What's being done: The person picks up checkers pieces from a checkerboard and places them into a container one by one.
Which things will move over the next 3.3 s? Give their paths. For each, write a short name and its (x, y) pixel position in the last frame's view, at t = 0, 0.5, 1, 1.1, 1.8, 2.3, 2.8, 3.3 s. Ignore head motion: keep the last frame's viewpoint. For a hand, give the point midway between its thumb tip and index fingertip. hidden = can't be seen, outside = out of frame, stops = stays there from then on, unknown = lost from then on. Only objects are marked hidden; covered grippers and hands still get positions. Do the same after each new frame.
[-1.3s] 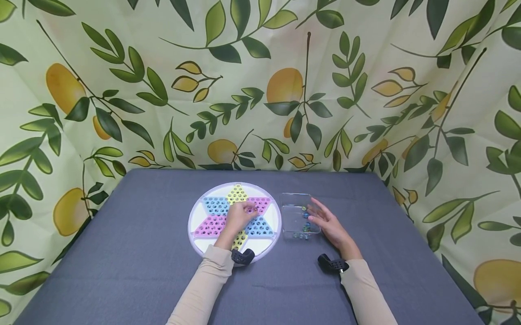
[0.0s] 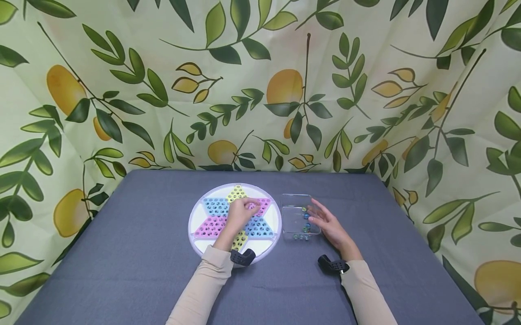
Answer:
small glass checkers marble: (260, 206) (267, 205) (272, 209) (273, 210) (281, 214) (286, 218) (288, 221) (289, 223)
left hand: (262, 207) (268, 205) (274, 210) (275, 211) (284, 216) (289, 219) (291, 222) (291, 224)

